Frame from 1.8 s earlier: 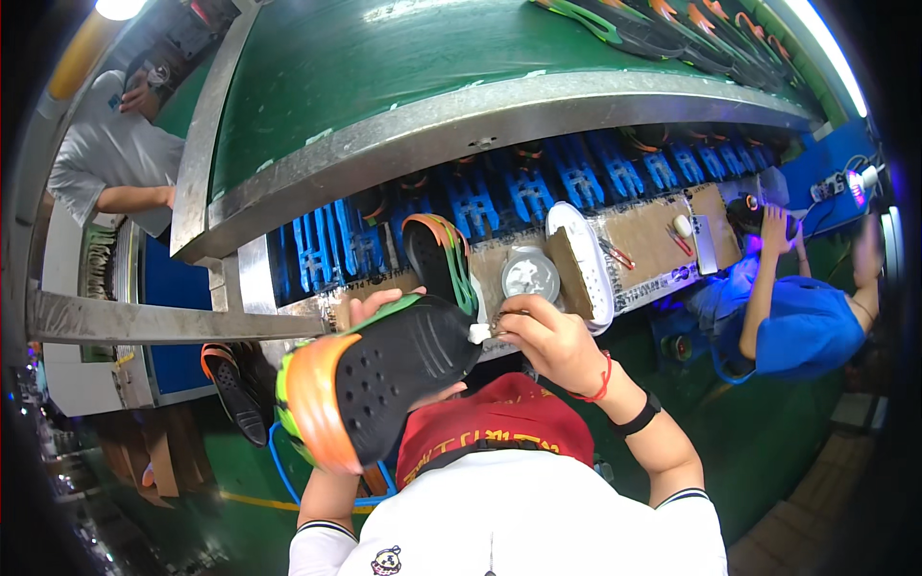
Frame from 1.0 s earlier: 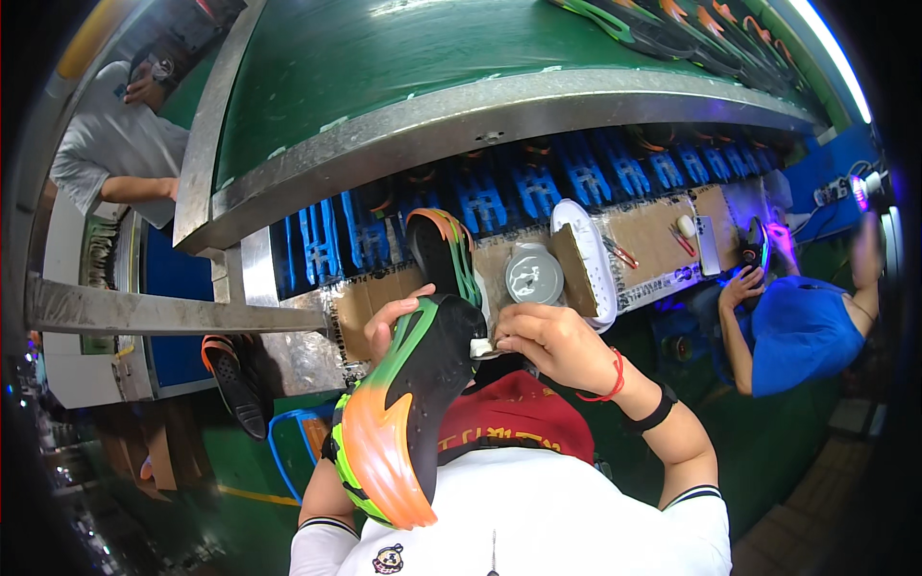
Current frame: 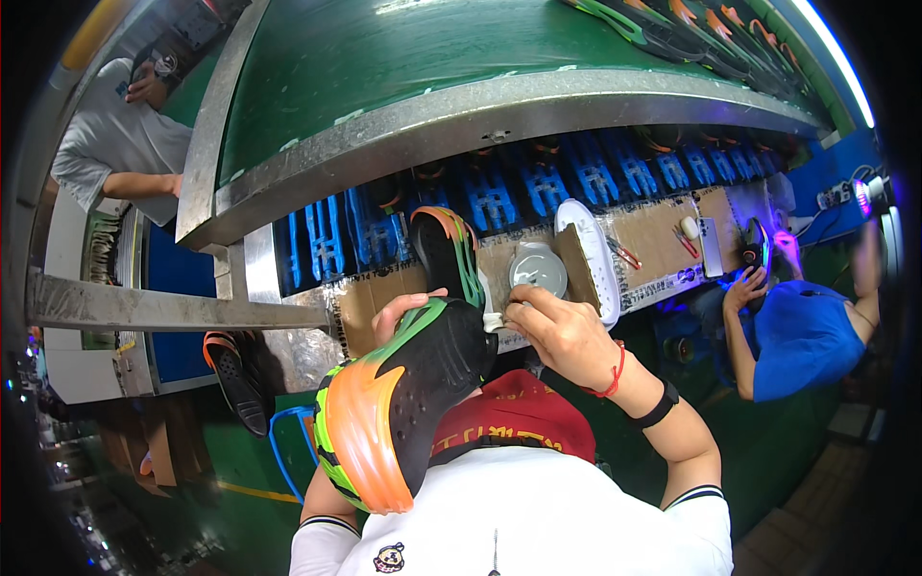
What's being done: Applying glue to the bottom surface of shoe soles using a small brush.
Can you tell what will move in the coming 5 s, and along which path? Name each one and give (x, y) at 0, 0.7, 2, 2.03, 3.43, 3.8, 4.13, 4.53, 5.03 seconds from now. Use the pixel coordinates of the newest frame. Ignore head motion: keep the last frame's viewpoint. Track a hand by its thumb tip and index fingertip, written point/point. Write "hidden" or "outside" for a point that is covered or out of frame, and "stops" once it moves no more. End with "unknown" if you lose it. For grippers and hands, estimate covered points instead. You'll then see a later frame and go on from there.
small glue brush with white tip: (498, 321) (495, 324) (497, 314) (495, 315) (676, 295) (592, 305) (531, 323) (486, 341) (483, 347)
black sole with orange-green trim: (406, 399) (408, 407) (424, 278) (424, 278) (589, 139) hidden hidden hidden hidden
black sole with orange-green trim: (236, 382) (236, 382) (236, 382) (236, 382) (236, 382) (236, 382) (236, 382) (236, 382) (275, 414)
left hand: (485, 390)/(384, 294) (468, 362)/(403, 302) (455, 384)/(393, 275) (454, 382)/(395, 276) (538, 163)/(575, 147) (515, 154)/(519, 124) (287, 371)/(277, 371) (249, 410)/(256, 407) (308, 450)/(317, 441)
right hand: (519, 328)/(512, 314) (520, 329)/(513, 318) (522, 312)/(521, 304) (519, 315)/(518, 307) (690, 304)/(685, 295) (607, 315)/(605, 309) (543, 329)/(540, 318) (498, 341)/(498, 332) (491, 348)/(491, 345)

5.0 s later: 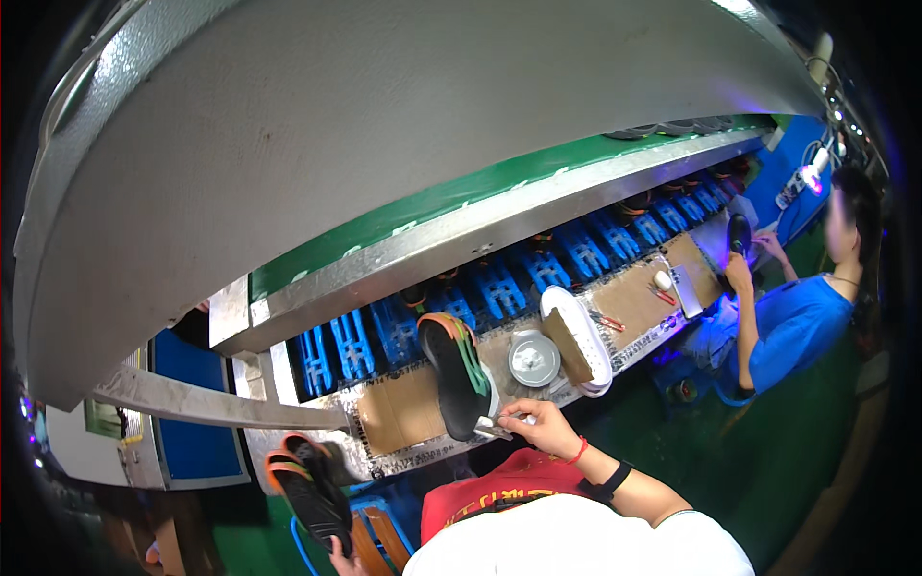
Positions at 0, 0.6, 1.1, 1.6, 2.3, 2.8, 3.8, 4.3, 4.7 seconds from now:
small glue brush with white tip: (493, 423) (498, 430) (536, 372) (528, 364) (526, 363) (502, 400) (493, 425) (493, 423) (481, 410)
black sole with orange-green trim: (311, 500) (358, 490) (358, 431) (360, 430) (372, 429) (396, 390) (395, 382) (402, 379) (404, 376)
black sole with orange-green trim: (295, 458) (337, 438) (335, 374) hidden hidden (359, 422) stops
black sole with orange-green trim: (323, 464) (362, 443) (372, 381) stops
left hand: (334, 540)/(342, 532) (380, 521)/(371, 511) (361, 462)/(355, 463) (337, 462)/(333, 470) (356, 481)/(374, 443) (464, 469)/(398, 398) (472, 471)/(431, 401) (473, 473)/(420, 390) (478, 477)/(405, 382)
right hand: (500, 422)/(499, 420) (506, 427)/(506, 425) (539, 377)/(543, 373) (535, 368)/(536, 366) (533, 370)/(534, 367) (520, 397)/(517, 391) (511, 423)/(504, 415) (508, 421)/(503, 413) (505, 412)/(496, 403)

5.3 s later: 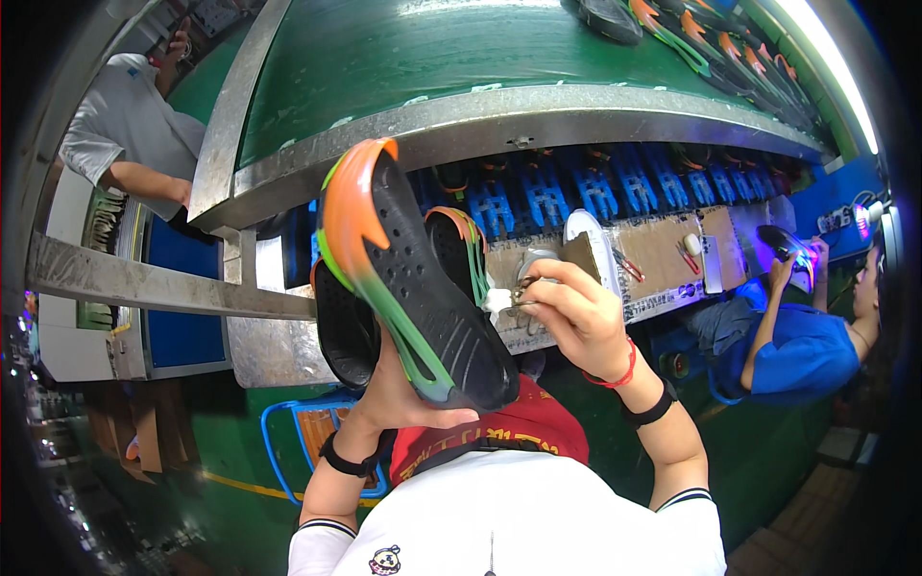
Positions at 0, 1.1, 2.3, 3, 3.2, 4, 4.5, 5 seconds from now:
small glue brush with white tip: (506, 298) (486, 365) (546, 323) (605, 334) (572, 333) (536, 281) stops
black sole with orange-green trim: (409, 285) (408, 420) (385, 311) (605, 22) stops
left hand: (474, 415)/(423, 288) (354, 351)/(411, 332) (354, 380)/(383, 293) (561, 56)/(581, 64) (521, 265)/(513, 246) (426, 317)/(421, 314) (384, 299)/(426, 292) (458, 375)/(440, 299)
right hand: (530, 305)/(529, 292) (506, 366)/(504, 351) (566, 332)/(562, 316) (616, 341)/(615, 333) (584, 339)/(583, 330) (538, 292)/(543, 290) (535, 296)/(539, 294) (543, 294)/(547, 291)

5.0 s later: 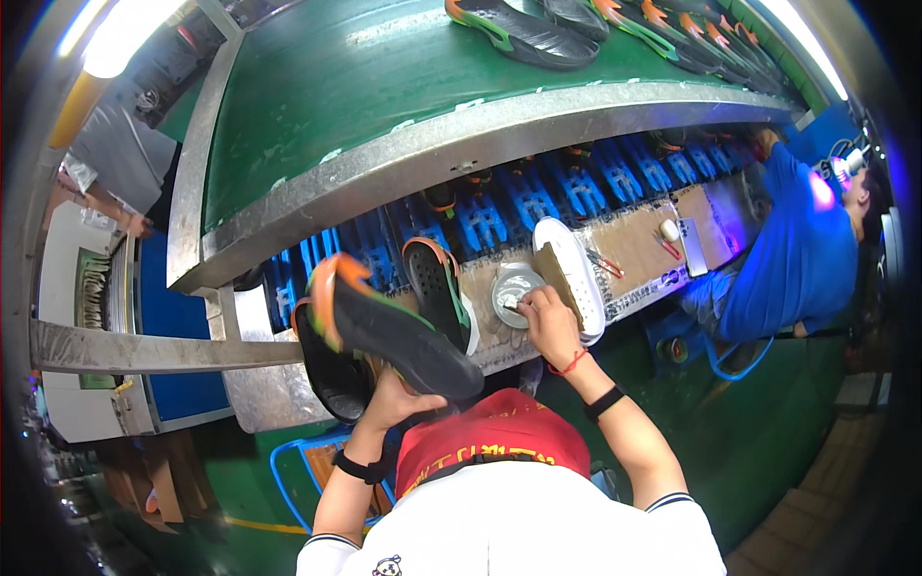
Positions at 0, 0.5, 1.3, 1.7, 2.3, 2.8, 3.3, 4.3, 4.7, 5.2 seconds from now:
small glue brush with white tip: (514, 301) (485, 343) (481, 365) (477, 383) (493, 339) (493, 337) (488, 373) (484, 348) (482, 343) (479, 363)
black sole with orange-green trim: (392, 331) (387, 389) (403, 409) (410, 410) (400, 413) (401, 414) (408, 421) (421, 311) stops
left hand: (446, 402)/(420, 329) (430, 378)/(416, 315) (377, 340)/(408, 328) (388, 346)/(406, 325) (366, 344)/(404, 326) (409, 377)/(403, 326) (378, 340)/(416, 327) (453, 420)/(393, 305) stops
right hand: (523, 308)/(527, 304) (500, 349)/(501, 339) (496, 364)/(493, 356) (495, 372)/(492, 367) (508, 344)/(506, 333) (512, 340)/(511, 329) (505, 370)/(503, 362) (505, 346)/(504, 335) (499, 346)/(499, 335) (499, 366)/(497, 355)

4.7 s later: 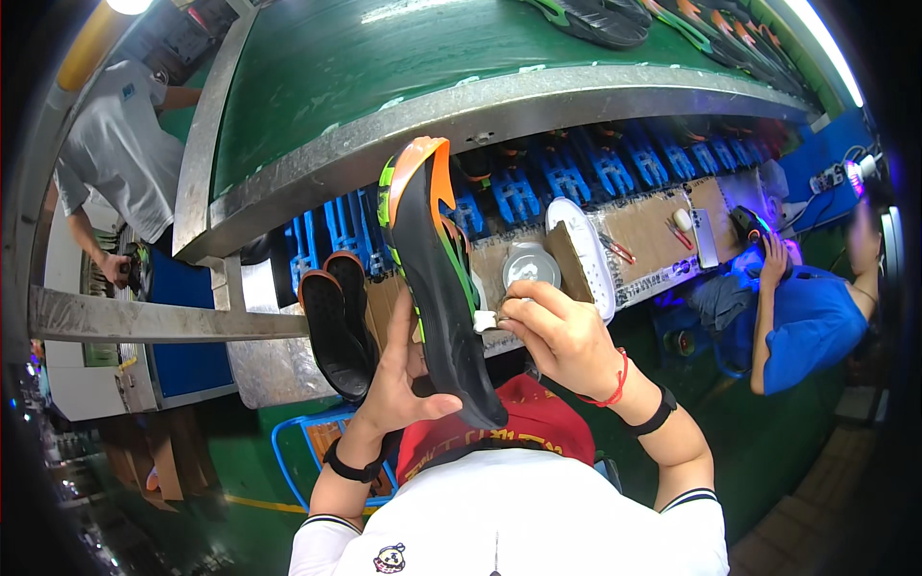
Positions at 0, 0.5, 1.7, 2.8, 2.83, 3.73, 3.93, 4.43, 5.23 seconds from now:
small glue brush with white tip: (491, 320) (487, 340) (598, 298) (527, 285) (526, 286) (523, 282) (523, 278) (523, 274) (482, 328)
black sole with orange-green trim: (436, 281) (433, 285) (509, 145) (518, 5) stops
black sole with orange-green trim: (333, 336) (333, 336) (333, 336) (333, 336) (333, 336) (375, 324) (375, 322) (374, 307) (378, 315)
left hand: (463, 403)/(405, 281) (459, 397)/(404, 281) (434, 139)/(517, 108) (315, 334)/(304, 327) (314, 333)/(303, 327) (344, 378)/(375, 328) (372, 388)/(379, 336) (421, 389)/(375, 315) (473, 398)/(458, 352)
right hand: (509, 323)/(509, 313) (508, 345)/(506, 333) (613, 295)/(608, 288) (510, 305)/(507, 300) (509, 305)/(507, 299) (527, 283)/(532, 284) (525, 282)/(532, 281) (525, 282)/(533, 279) (500, 337)/(501, 326)

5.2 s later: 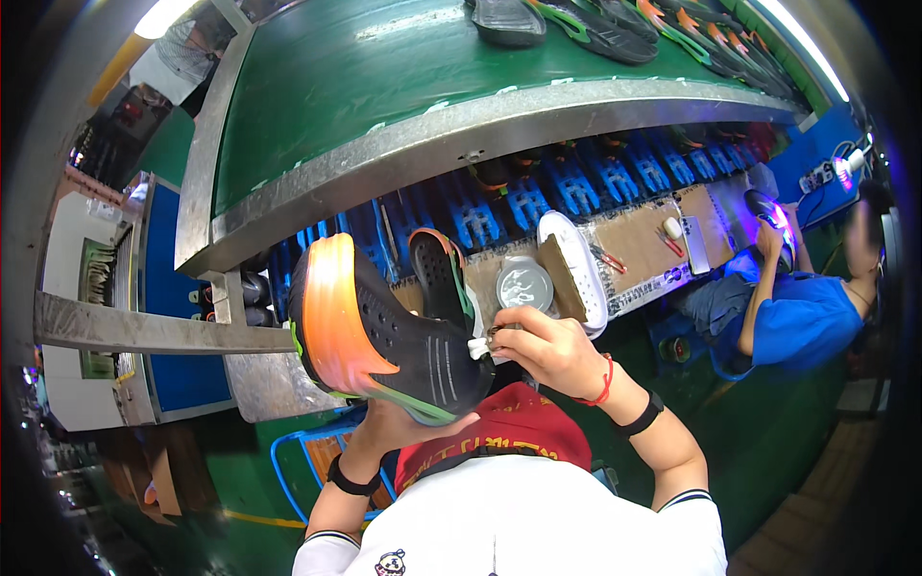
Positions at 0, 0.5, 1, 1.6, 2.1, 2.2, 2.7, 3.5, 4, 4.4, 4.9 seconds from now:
small glue brush with white tip: (483, 346) (485, 357) (490, 366) (481, 355) (472, 341) (473, 338) (487, 336) (462, 372) (464, 393) (526, 315) (522, 327)
black sole with orange-green trim: (386, 338) (386, 333) (385, 331) (391, 312) (393, 314) (393, 313) (363, 379) (387, 424) (395, 416) (341, 327) (362, 333)
left hand: (476, 415)/(460, 370) (474, 414)/(458, 370) (472, 423)/(449, 359) (465, 428)/(380, 322) (463, 434)/(371, 321) (462, 435)/(371, 320) (466, 414)/(449, 348) (336, 373)/(385, 344) (348, 361)/(392, 336) (420, 398)/(384, 341) (371, 406)/(374, 347)
right hand: (500, 354)/(501, 343) (501, 362)/(501, 348) (506, 362)/(505, 353) (499, 362)/(500, 349) (492, 347)/(493, 333) (493, 342)/(494, 328) (508, 335)/(509, 322) (481, 376)/(478, 365) (484, 389)/(481, 380) (547, 317)/(549, 308) (542, 331)/(545, 323)

